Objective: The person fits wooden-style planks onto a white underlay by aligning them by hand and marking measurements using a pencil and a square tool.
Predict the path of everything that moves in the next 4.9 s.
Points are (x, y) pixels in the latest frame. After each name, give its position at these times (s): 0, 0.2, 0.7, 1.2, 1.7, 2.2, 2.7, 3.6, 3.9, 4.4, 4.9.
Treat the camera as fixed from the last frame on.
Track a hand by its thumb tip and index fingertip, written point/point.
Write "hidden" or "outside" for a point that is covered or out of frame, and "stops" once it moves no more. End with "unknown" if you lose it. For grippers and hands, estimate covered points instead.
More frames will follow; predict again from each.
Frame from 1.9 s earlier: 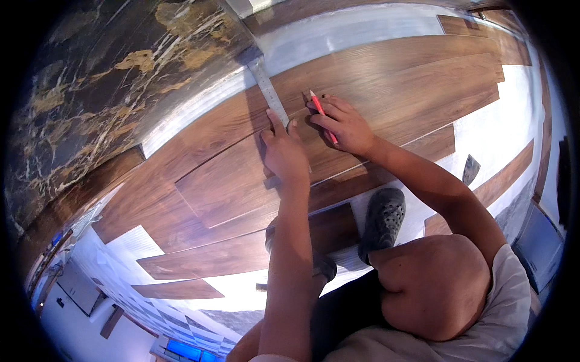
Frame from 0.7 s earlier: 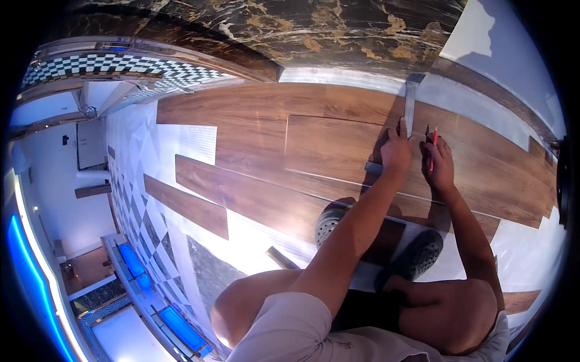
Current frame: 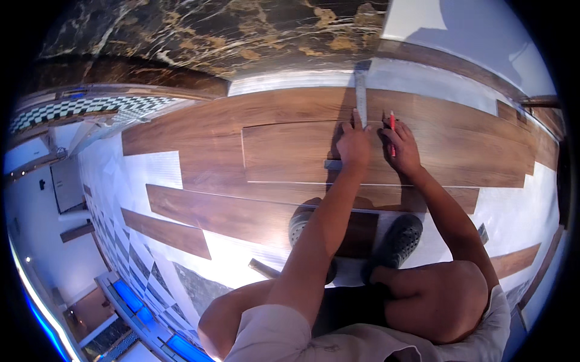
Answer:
red pencil: (392, 134) (393, 135) (392, 134) (394, 133) (448, 94) (448, 103) (448, 104) (443, 101) stops
metal try square: (362, 107) (362, 108) (362, 107) (364, 106) (349, 121) (349, 121) (349, 121) (350, 113) (357, 111) (364, 109) (364, 111)
left hand: (370, 128)/(353, 111) (370, 128)/(354, 112) (370, 128)/(352, 111) (372, 128)/(354, 110) (309, 118)/(302, 120) (227, 141)/(204, 144) unknown
right hand: (389, 142)/(387, 132) (391, 143)/(388, 133) (391, 142)/(386, 130) (395, 141)/(389, 129) (439, 100)/(444, 92) (438, 101)/(441, 97) (438, 103)/(440, 97) stops

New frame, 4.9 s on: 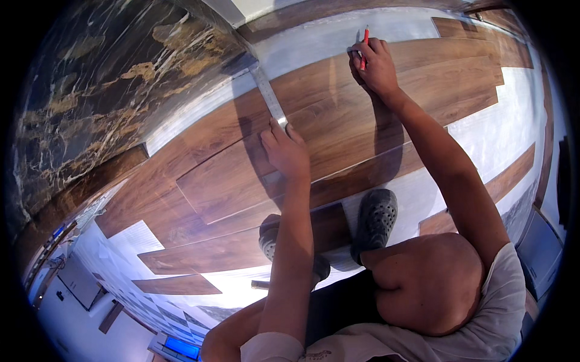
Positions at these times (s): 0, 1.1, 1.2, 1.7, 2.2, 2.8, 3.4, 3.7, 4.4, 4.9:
red pencil: (364, 49) (358, 181) (355, 182) (357, 189) (362, 196) (361, 197) (365, 193) (357, 158) (343, 147) (358, 182)
metal try square: (275, 107) (333, 168) (332, 169) (339, 177) (342, 186) stops
left hand: (290, 128)/(274, 121) (334, 184)/(328, 182) (331, 183)/(325, 173) (325, 184)/(340, 170) (326, 191)/(341, 182) stops
right hand: (358, 58)/(358, 47) (342, 203)/(345, 179) (344, 204)/(346, 180) (351, 208)/(352, 184) (352, 218)/(354, 193) (352, 221)/(355, 195) (354, 219)/(357, 190) (355, 163)/(350, 155) (336, 153)/(337, 146) (349, 192)/(354, 181)

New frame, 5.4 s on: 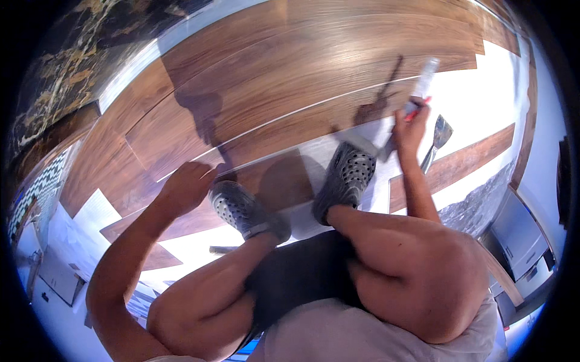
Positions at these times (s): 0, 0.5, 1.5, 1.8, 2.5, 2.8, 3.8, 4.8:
red pencil: (418, 108) (431, 140) (326, 136) (326, 130) (289, 77) (317, 82) (363, 13) (351, 3)
metal try square: (412, 105) (422, 145) (402, 155) stops
wood-look plank with dusty smudge: (196, 203) (196, 203) (149, 270) (151, 260) (147, 232) (159, 212) (132, 147) (180, 96)
left hand: (209, 187)/(217, 172) (212, 201)/(202, 185) (213, 193)/(199, 180) (208, 198)/(199, 189) (145, 167)/(144, 163) (151, 209)/(146, 216) (138, 168)/(144, 164) (125, 171)/(132, 174)
right hand: (397, 112)/(412, 101) (419, 138)/(428, 134) (316, 154)/(315, 139) (311, 153)/(313, 144) (270, 94)/(274, 94) (304, 94)/(311, 108) (345, 14)/(350, 17) (321, 21)/(336, 18)

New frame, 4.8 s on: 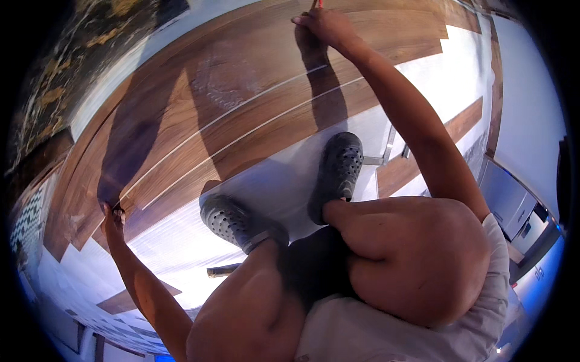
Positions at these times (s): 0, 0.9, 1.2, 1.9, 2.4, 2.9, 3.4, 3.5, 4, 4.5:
wood-look plank with dusty smudge: (159, 113) (152, 124) (138, 138) (137, 140) (137, 137) (136, 139) (149, 131) (149, 126) (152, 121) (153, 121)
right hand: (292, 25)/(305, 21) (296, 26)/(306, 22) (310, 13)/(317, 16) (304, 20)/(315, 20) (305, 21)/(315, 16) (305, 21)/(314, 19) (298, 24)/(311, 23) stops

